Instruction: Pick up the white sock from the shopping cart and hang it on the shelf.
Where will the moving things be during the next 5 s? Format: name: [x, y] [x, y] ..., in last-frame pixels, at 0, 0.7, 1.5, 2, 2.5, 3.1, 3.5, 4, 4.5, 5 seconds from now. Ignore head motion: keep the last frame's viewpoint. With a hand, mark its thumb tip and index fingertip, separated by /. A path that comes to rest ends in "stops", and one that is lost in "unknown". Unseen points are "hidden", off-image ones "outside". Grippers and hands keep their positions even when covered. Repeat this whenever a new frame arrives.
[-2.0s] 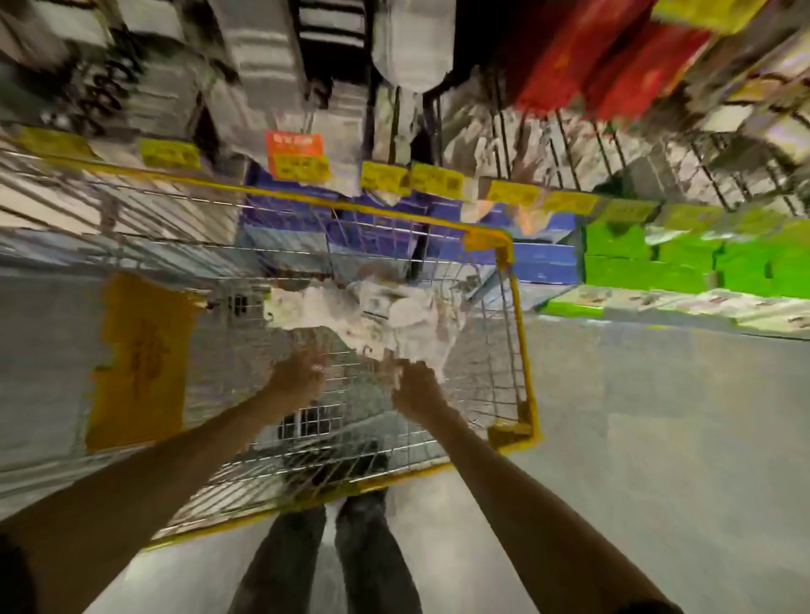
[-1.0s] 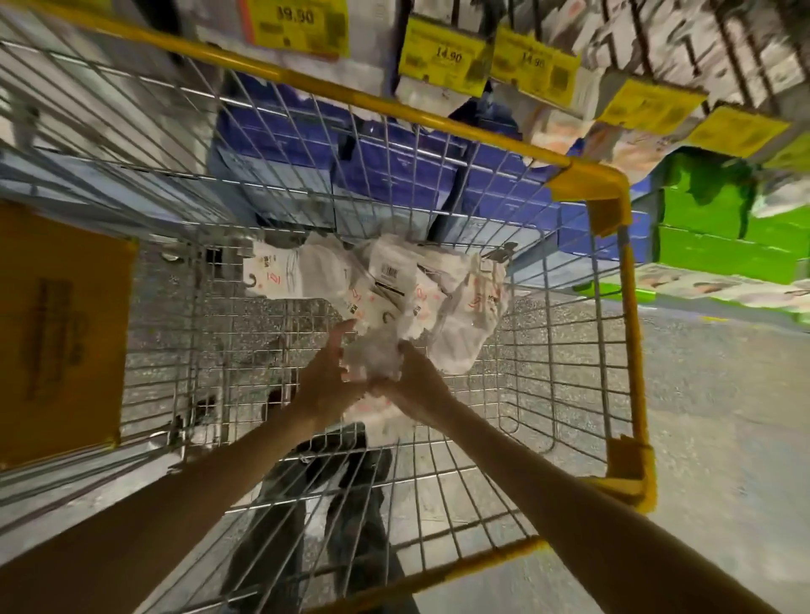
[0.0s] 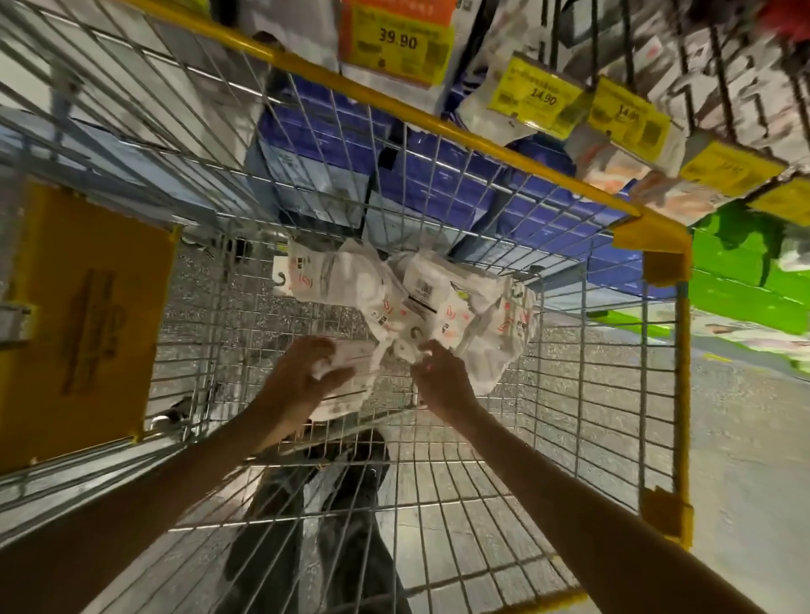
white sock pack: [348, 377] [286, 369] [274, 367] [274, 345] [278, 360] [240, 332] [166, 173] hidden hidden hidden
white sock pack: [323, 275] [323, 275] [329, 300] [290, 328] [297, 339] [282, 293] [299, 196] hidden hidden hidden
white sock pack: [383, 301] [366, 283] [364, 296] [364, 296] [359, 286] [308, 330] [307, 272] hidden hidden hidden
left hand: [353, 374]/[345, 359] [281, 336]/[228, 299] [260, 341]/[253, 309] [275, 310]/[284, 326] [290, 329]/[280, 322] [270, 312]/[254, 287] [244, 245]/[222, 170] unknown
right hand: [415, 363]/[418, 346] [332, 303]/[344, 295] [360, 335]/[358, 335] [299, 379]/[292, 354] [378, 310]/[382, 255] [321, 314]/[312, 319] [348, 259]/[292, 309] unknown

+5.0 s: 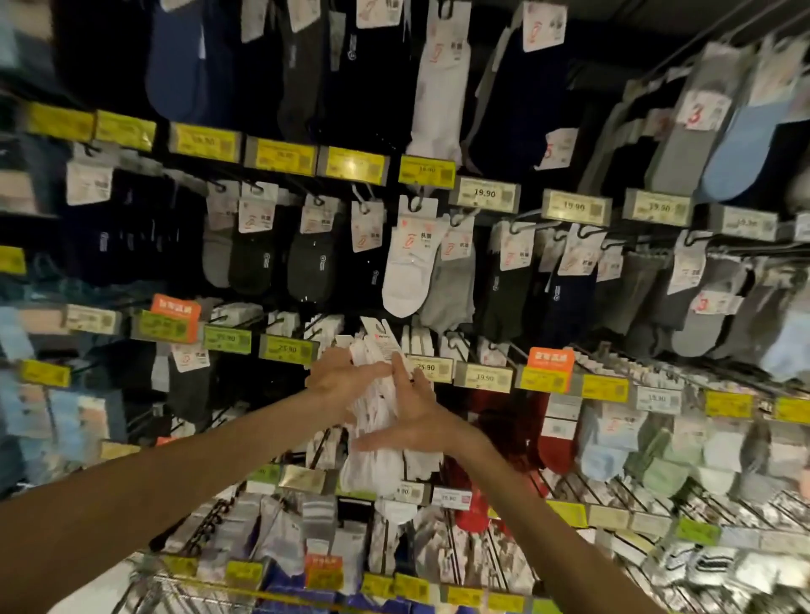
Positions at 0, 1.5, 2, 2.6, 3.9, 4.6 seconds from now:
white sock pack: [358, 424] [305, 358] [334, 285] [343, 270] [310, 289] [309, 292]
white sock pack: [371, 418] [320, 358] [349, 287] [366, 279] [342, 289] [341, 297]
white sock pack: [378, 424] [338, 363] [365, 302] [397, 250] stops
left hand: [396, 362]/[373, 366] [337, 326]/[319, 322] [367, 268]/[346, 251] [371, 225]/[357, 220] [346, 242]/[332, 232] [348, 251]/[336, 241]
right hand: [355, 438]/[396, 353] [350, 345]/[355, 332] [390, 272]/[392, 272] [413, 222]/[417, 224] [409, 232]/[437, 242] [418, 259]/[436, 236]

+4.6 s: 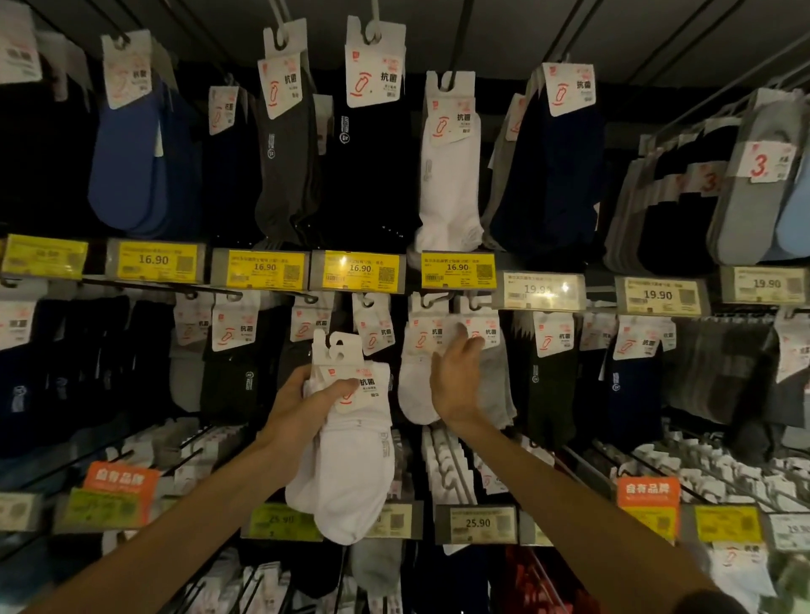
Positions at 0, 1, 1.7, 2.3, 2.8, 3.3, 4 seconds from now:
white sock pack: [308, 443] [347, 449] [361, 433] [382, 445] [374, 417] [366, 428] [388, 421]
white sock pack: [353, 443] [387, 439] [399, 451] [435, 458] [454, 409] [453, 390] [459, 386]
white sock pack: [424, 365] [430, 354] [435, 350] [435, 350] hidden hidden hidden
left hand: [358, 378]/[340, 362] [388, 381]/[371, 371] [411, 389]/[383, 375] [437, 399]/[412, 384] [398, 368]/[387, 372] [384, 369]/[374, 371] [412, 365]/[399, 366]
right hand: [440, 358]/[459, 328] [423, 368]/[415, 331] [416, 389]/[417, 389] [442, 430]/[457, 399] [463, 359]/[475, 340] [472, 325]/[488, 299] [470, 330]/[491, 308]

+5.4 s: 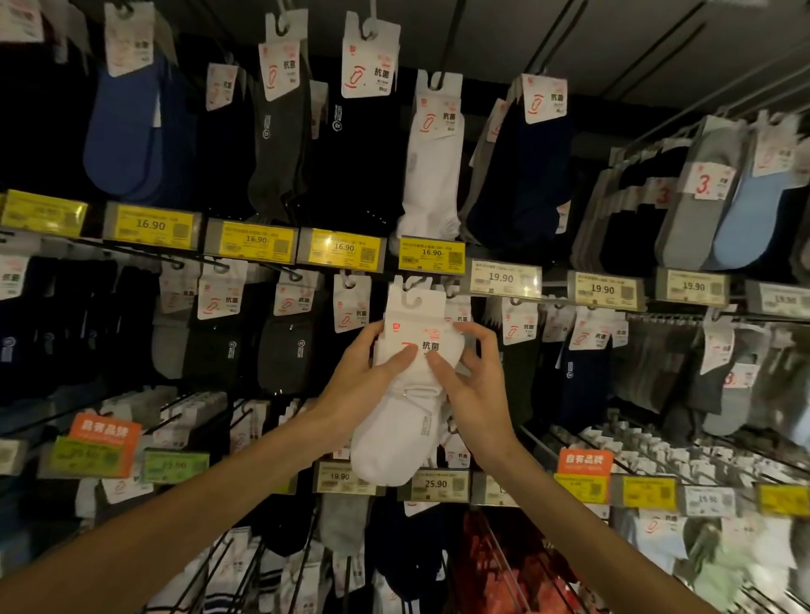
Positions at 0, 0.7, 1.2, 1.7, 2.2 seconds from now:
white sock pack: [405, 392] [410, 365] [406, 361] [400, 344] [399, 343]
left hand: [415, 345]/[406, 321] [424, 303]/[424, 276] [400, 327]/[392, 287] [360, 360]/[374, 358] [363, 381]/[376, 381]
right hand: [432, 354]/[450, 329] [449, 308]/[449, 293] [413, 329]/[432, 292] [384, 352]/[388, 312] [398, 348]/[386, 312]

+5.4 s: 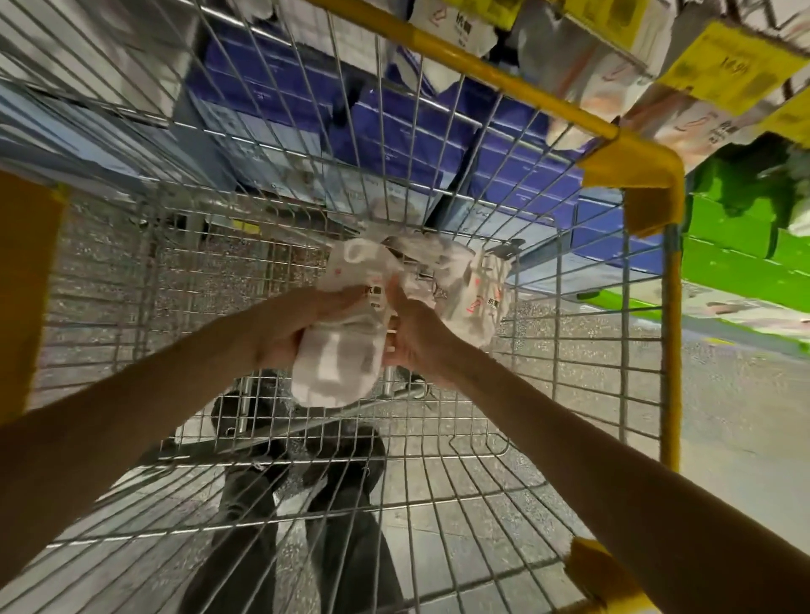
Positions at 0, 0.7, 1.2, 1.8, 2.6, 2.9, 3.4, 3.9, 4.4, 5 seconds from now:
white sock pack: [346, 327] [320, 341] [312, 339] [238, 376] [129, 318] hidden hidden hidden hidden hidden
white sock pack: [478, 301] [451, 330] [353, 327] [258, 358] [108, 296] hidden hidden hidden hidden hidden
left hand: [356, 306]/[363, 314] [338, 325]/[308, 249] [335, 288]/[348, 301] [280, 320]/[280, 316] [193, 185]/[198, 238] unknown
right hand: [388, 279]/[351, 309] [463, 340]/[484, 291] [365, 332]/[381, 276] [362, 320]/[363, 319] [184, 258]/[183, 240] unknown

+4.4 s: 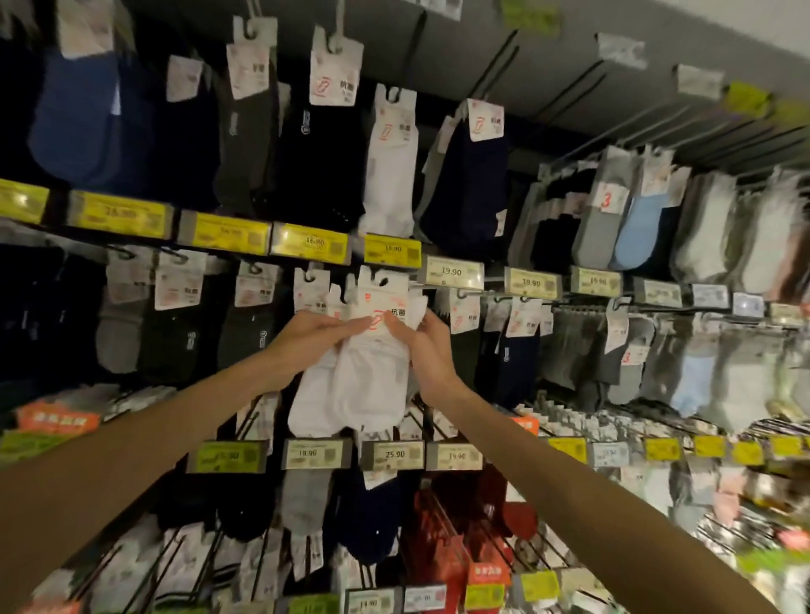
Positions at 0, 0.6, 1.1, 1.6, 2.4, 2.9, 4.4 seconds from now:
white sock pack: [320, 373] [315, 359] [309, 352] [330, 357] [312, 363] [302, 370] [376, 339]
white sock pack: [376, 354] [371, 338] [366, 335] [378, 341] [374, 337] [360, 334] hidden
left hand: [371, 321]/[368, 335] [374, 292]/[362, 314] [381, 293]/[361, 313] [380, 297]/[375, 310] [333, 319]/[338, 327] [321, 323]/[325, 331] [373, 289]/[363, 287]
right hand: [387, 321]/[390, 311] [393, 293]/[391, 288] [390, 291]/[388, 286] [398, 292]/[394, 286] [388, 301]/[412, 299] [350, 349]/[350, 309] [402, 290]/[398, 283]

